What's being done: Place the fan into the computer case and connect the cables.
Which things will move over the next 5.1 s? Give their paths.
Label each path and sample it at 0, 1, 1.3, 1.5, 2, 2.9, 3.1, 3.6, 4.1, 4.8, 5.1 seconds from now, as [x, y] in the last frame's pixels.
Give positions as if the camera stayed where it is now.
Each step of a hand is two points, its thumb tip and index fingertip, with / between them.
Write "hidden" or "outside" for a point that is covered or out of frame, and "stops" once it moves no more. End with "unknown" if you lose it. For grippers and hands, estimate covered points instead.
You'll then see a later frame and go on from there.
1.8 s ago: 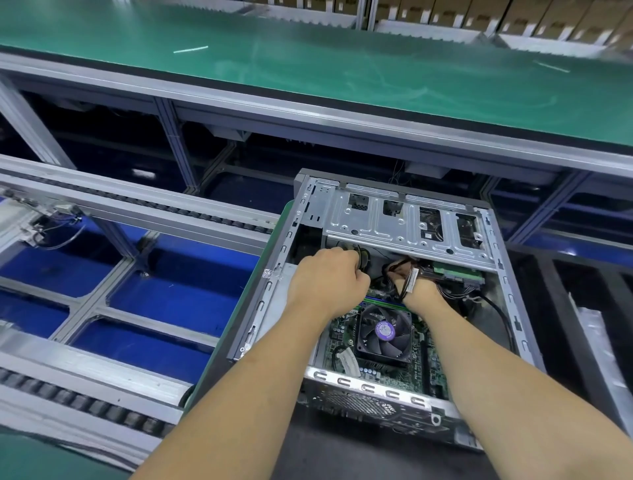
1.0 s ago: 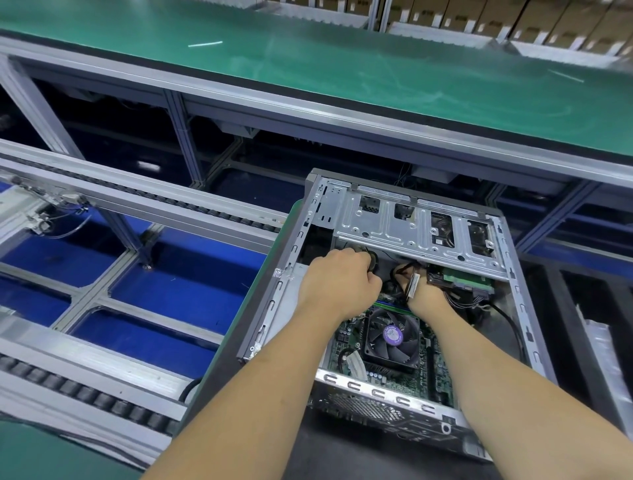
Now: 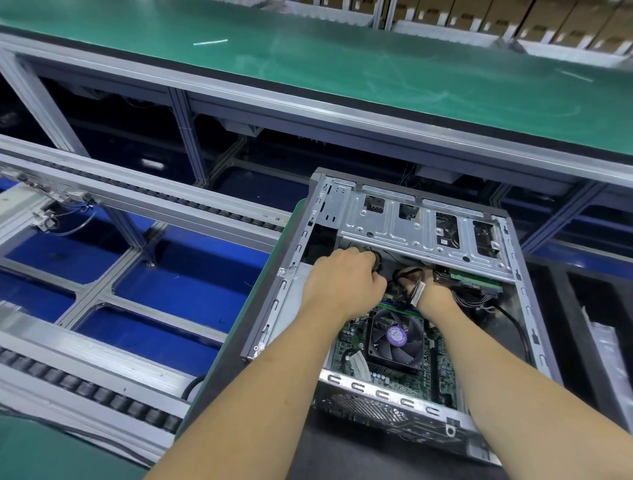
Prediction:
black SATA cable with white tag: [416, 291] [408, 288] [406, 287] [403, 283] [412, 289] [412, 289] [412, 289] [412, 289] hidden hidden hidden
black SATA cable with white tag: hidden hidden hidden hidden hidden hidden [534, 389] outside [418, 279] [433, 309] [421, 304]
power supply wire bundle with white connectors: [375, 259] [375, 259] [375, 259] [376, 258] [375, 262] [355, 280] stops
left hand: [375, 271]/[366, 274] [375, 270]/[366, 274] [374, 271]/[365, 275] [375, 273]/[366, 278] [371, 272]/[363, 286] [609, 374]/[592, 377] [610, 367]/[600, 372] [583, 335]/[604, 336] [392, 240]/[401, 239] [434, 283]/[437, 299] [414, 289]/[429, 289]

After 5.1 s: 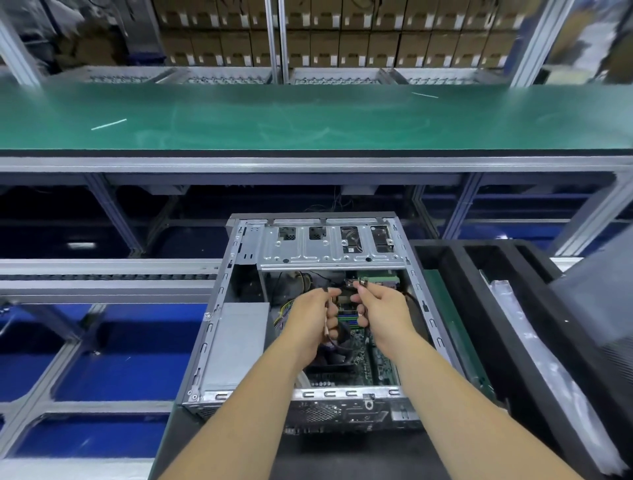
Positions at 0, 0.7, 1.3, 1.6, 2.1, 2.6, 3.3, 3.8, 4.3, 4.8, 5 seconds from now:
black SATA cable with white tag: [339, 309] [362, 309] [357, 297] [343, 303] [336, 331] [350, 337] stops
left hand: [329, 298]/[342, 294] [362, 300]/[375, 294] [347, 295]/[361, 284] [318, 291]/[320, 281] [325, 288]/[313, 280] [335, 298]/[327, 290] [338, 300]/[331, 289] [336, 297]/[329, 288] [336, 295]/[329, 288] stops
right hand: [359, 290]/[351, 291] [368, 303]/[360, 300] [360, 288]/[355, 291] [371, 279]/[363, 280] [376, 295]/[368, 293] [379, 298]/[372, 306] [377, 300]/[372, 304] [379, 289]/[374, 296] stops

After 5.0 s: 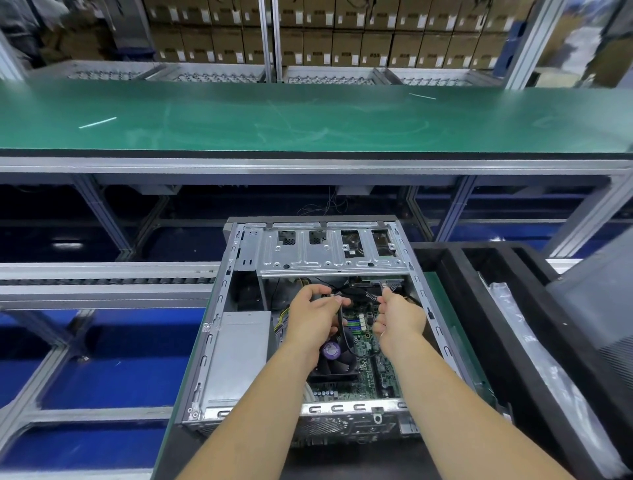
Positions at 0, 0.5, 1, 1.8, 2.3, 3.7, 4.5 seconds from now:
black SATA cable with white tag: [349, 341] [349, 341] [361, 355] [376, 340] [377, 332] [379, 325] [383, 334]
left hand: [337, 298]/[330, 291] [337, 298]/[330, 292] [334, 303]/[329, 295] [342, 320]/[348, 310] [344, 314]/[346, 307] [362, 330]/[363, 310] [398, 350]/[369, 352]
right hand: [382, 294]/[375, 302] [382, 294]/[376, 303] [381, 299]/[370, 304] [381, 297]/[378, 299] [380, 292]/[377, 301] [382, 324]/[379, 326] [393, 312]/[391, 310]

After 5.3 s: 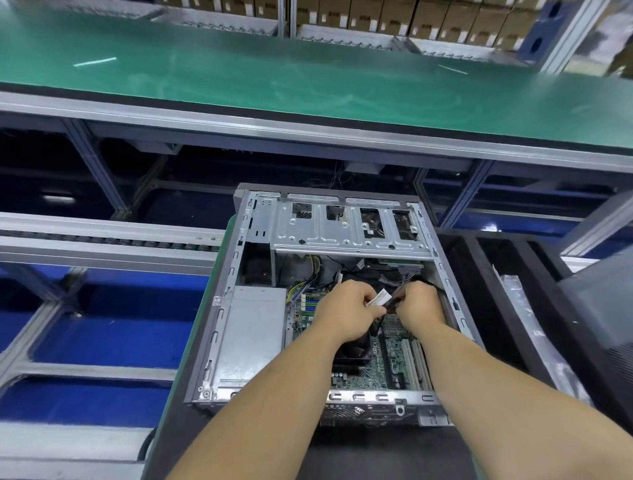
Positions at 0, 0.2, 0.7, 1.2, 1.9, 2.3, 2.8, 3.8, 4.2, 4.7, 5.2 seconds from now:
black SATA cable with white tag: [382, 300] [383, 300] [383, 296] [383, 296] [386, 303] [386, 303] [386, 305] [400, 316] [387, 309] [391, 312] [395, 315]
left hand: [386, 307]/[378, 311] [385, 309]/[377, 313] [379, 301]/[377, 306] [381, 303]/[376, 307] [386, 313]/[378, 316] [386, 314]/[377, 317] [386, 316]/[380, 316] [401, 327]/[398, 335] [353, 301]/[356, 306] [489, 271]/[485, 283] [532, 320]/[535, 330]
right hand: [408, 307]/[393, 303] [408, 308]/[396, 306] [408, 306]/[389, 305] [410, 314]/[391, 308] [409, 314]/[399, 314] [408, 314]/[396, 312] [396, 319]/[389, 311] [400, 280]/[393, 298] [393, 271]/[396, 278] [480, 282]/[463, 267] [503, 414]/[510, 408]

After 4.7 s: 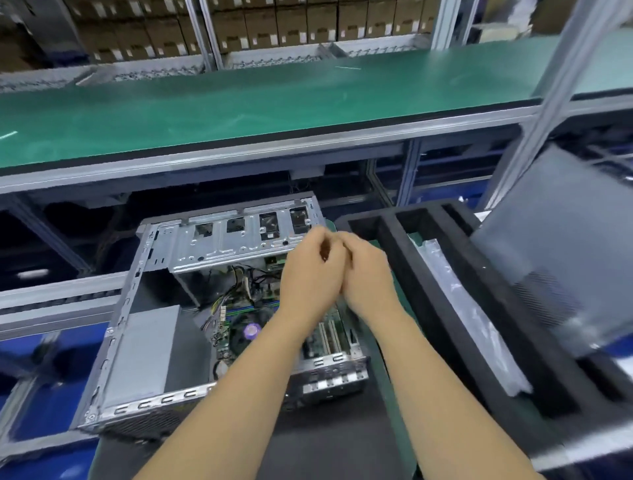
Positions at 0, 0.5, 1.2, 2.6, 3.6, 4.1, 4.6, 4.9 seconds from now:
black case fan: hidden [425, 387] [375, 240] [386, 232] hidden hidden hidden hidden
power supply wire bundle with white connectors: [223, 299] [223, 299] [223, 299] hidden [222, 289] [223, 278] [226, 279] [224, 283]
left hand: [335, 245]/[334, 256] [396, 278]/[401, 286] [330, 243]/[324, 236] [237, 265]/[243, 258] [195, 304]/[201, 311] [196, 296]/[199, 305] [194, 292]/[197, 300] [209, 295]/[209, 295]
right hand: [340, 256]/[326, 247] [420, 368]/[428, 361] [396, 219]/[389, 197] [386, 231]/[386, 234] [265, 249]/[265, 257] [215, 297]/[219, 306] [226, 289]/[226, 287] [218, 295]/[215, 289]

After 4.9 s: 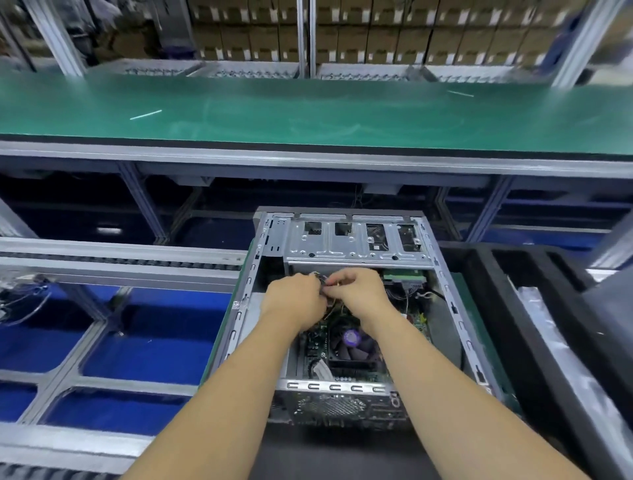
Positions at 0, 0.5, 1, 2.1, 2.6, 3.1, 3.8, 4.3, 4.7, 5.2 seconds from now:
power supply wire bundle with white connectors: [323, 284] [345, 287] [358, 300] [334, 267] [340, 276] [336, 271] [349, 304] [354, 304] [364, 301] [365, 288]
left hand: [318, 292]/[314, 293] [352, 295]/[356, 299] [368, 318]/[359, 330] [334, 270]/[340, 283] [339, 277]/[343, 296] [336, 272]/[341, 293] [327, 279]/[339, 294] [343, 295]/[330, 300] [363, 300]/[349, 302] [358, 290]/[345, 294]
right hand: [325, 295]/[327, 289] [354, 290]/[349, 283] [346, 265]/[334, 259] [328, 280]/[327, 281] unknown

